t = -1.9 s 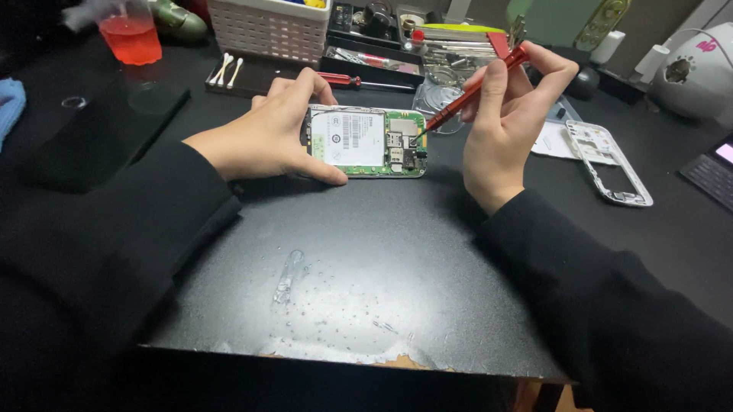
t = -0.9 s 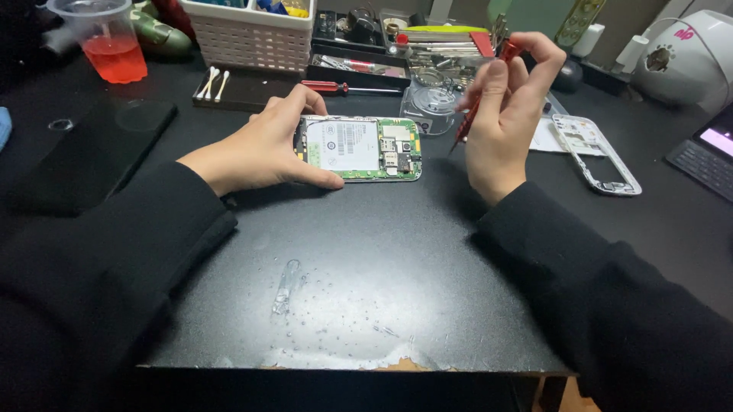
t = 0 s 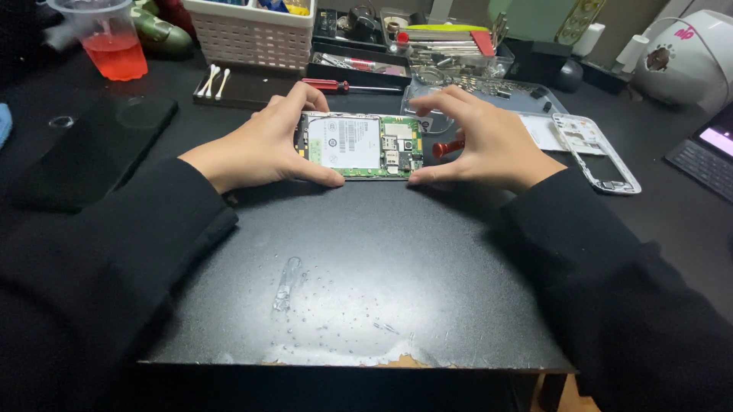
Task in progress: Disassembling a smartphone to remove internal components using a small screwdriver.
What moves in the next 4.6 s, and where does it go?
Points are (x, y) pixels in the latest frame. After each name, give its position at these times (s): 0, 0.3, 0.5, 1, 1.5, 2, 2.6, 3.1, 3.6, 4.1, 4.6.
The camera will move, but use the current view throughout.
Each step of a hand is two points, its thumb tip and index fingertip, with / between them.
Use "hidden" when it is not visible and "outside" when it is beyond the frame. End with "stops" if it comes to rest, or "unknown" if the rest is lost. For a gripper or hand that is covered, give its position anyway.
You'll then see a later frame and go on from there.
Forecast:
left hand: (339, 185)/(324, 120) (338, 186)/(323, 121) (339, 186)/(324, 123) (322, 186)/(327, 121) (305, 180)/(329, 120) (305, 178)/(329, 119) (309, 178)/(329, 121) (307, 180)/(330, 125) (312, 189)/(329, 118) (314, 191)/(331, 121) (312, 180)/(330, 121)
right hand: (413, 180)/(409, 110) (412, 180)/(408, 119) (409, 178)/(408, 121) (414, 179)/(413, 128) (413, 179)/(416, 129) (413, 180)/(415, 125) (427, 181)/(409, 128) (427, 180)/(411, 132) (423, 180)/(412, 125) (426, 168)/(434, 170) (430, 166)/(445, 174)

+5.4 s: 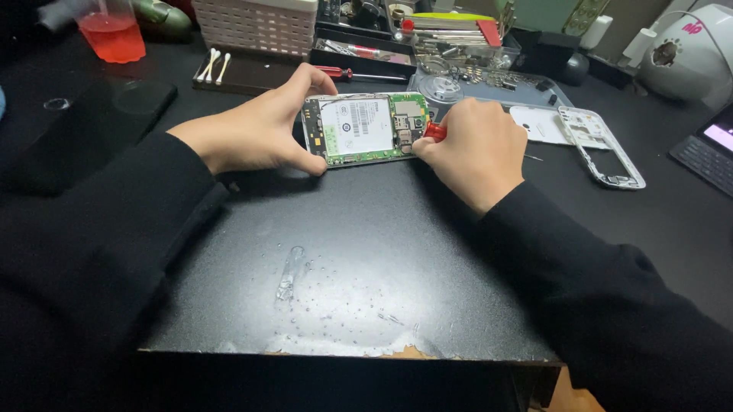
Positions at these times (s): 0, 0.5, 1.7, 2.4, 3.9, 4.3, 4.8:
red metal precision screwdriver: (440, 133) (468, 122) (466, 124) (473, 127) (471, 142) (468, 147) (470, 149)
left hand: (318, 172)/(332, 101) (319, 168)/(330, 102) (320, 166)/(332, 104) (319, 168)/(331, 108) (387, 154)/(372, 112) (386, 142)/(374, 137) (383, 156)/(370, 141)
right hand: (429, 142)/(453, 155) (433, 147)/(446, 158) (435, 140)/(439, 144) (431, 149)/(439, 151) (434, 135)/(432, 147) (432, 142)/(434, 154) (428, 149)/(433, 157)

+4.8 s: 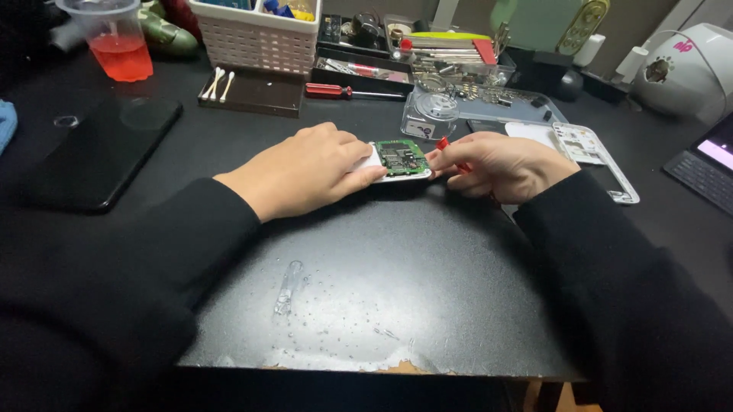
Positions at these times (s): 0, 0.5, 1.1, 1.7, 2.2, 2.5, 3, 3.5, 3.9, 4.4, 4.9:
opened white smartphone with exposed green circuit board: (369, 158) (369, 159) (363, 166) (362, 164) (368, 163) (363, 159) (368, 160) (357, 162) (356, 163) (357, 160) (350, 165)
red metal precision screwdriver: (464, 166) (463, 167) (455, 151) (452, 148) (443, 145) (443, 146) (432, 146) (472, 119) (449, 135) (472, 117) (451, 148)
left hand: (379, 173)/(366, 158) (380, 172)/(367, 160) (377, 183)/(364, 161) (377, 192)/(365, 156) (381, 190)/(370, 152) (380, 184)/(368, 150) (380, 184)/(369, 149) (375, 187)/(353, 148) (375, 192)/(354, 147) (376, 189)/(357, 145) (370, 188)/(345, 154)
right hand: (423, 166)/(428, 173) (426, 167)/(426, 172) (422, 177)/(423, 178) (421, 174)/(426, 172) (410, 170)/(432, 166) (415, 167)/(431, 165) (412, 164)/(430, 171) (456, 112)/(453, 117) (420, 131)/(412, 120) (439, 101)/(431, 114) (413, 146)/(410, 142)

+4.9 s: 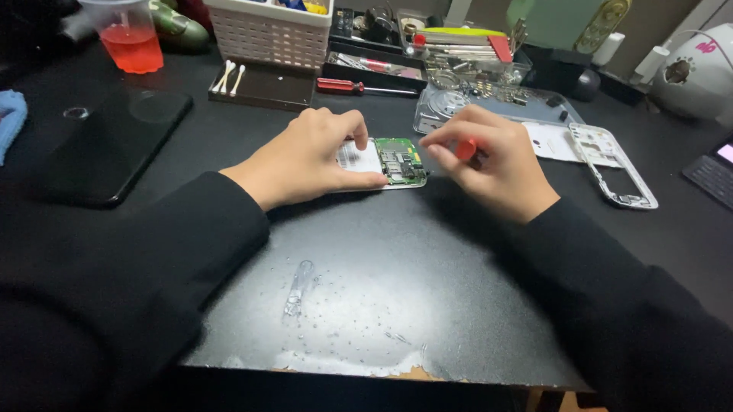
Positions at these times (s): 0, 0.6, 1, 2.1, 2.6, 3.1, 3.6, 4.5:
red metal precision screwdriver: (468, 148) (443, 171) (476, 117) (450, 162) (474, 143) (468, 157) (461, 168) (467, 184)
right hand: (429, 145)/(425, 141) (418, 179)/(416, 172) (455, 109)/(441, 105) (434, 173)/(416, 184) (457, 144)/(433, 151) (421, 175)/(425, 167) (417, 175)/(425, 175) (421, 177)/(421, 170)

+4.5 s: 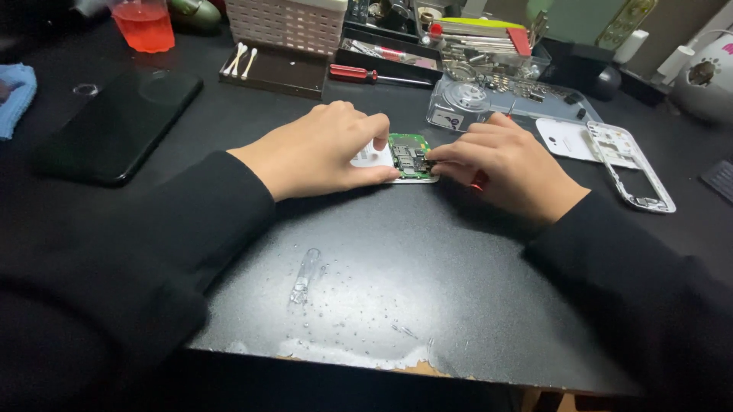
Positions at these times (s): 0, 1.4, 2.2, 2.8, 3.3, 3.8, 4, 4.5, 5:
red metal precision screwdriver: (481, 179) (496, 144) (497, 144) (467, 155) (458, 150) (470, 148) (486, 145) (476, 168) (473, 160)
right hand: (433, 169)/(434, 162) (442, 147)/(442, 144) (442, 154)/(442, 138) (432, 165)/(427, 164) (428, 168)/(431, 168) (428, 168)/(432, 163) (439, 149)/(438, 152) (429, 176)/(431, 171) (429, 161)/(433, 163)

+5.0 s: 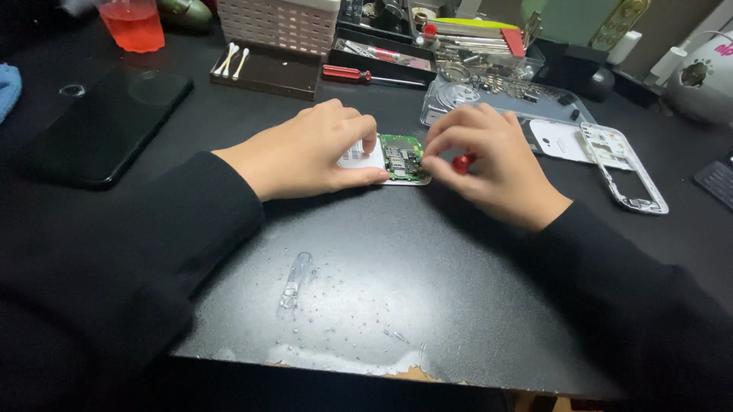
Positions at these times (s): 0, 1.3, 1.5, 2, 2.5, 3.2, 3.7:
red metal precision screwdriver: (465, 162) (521, 131) (516, 135) (510, 131) (501, 139) (512, 138) (513, 142)
left hand: (383, 180)/(365, 158) (383, 181)/(361, 157) (383, 179)/(361, 156) (385, 178)/(370, 136) (384, 186)/(374, 120) (382, 186)/(377, 117) (386, 187)/(383, 120)
right hand: (421, 163)/(425, 166) (497, 134)/(488, 137) (512, 134)/(478, 142) (485, 120)/(466, 117) (464, 130)/(458, 125) (474, 148)/(485, 146) (482, 151)/(480, 161)

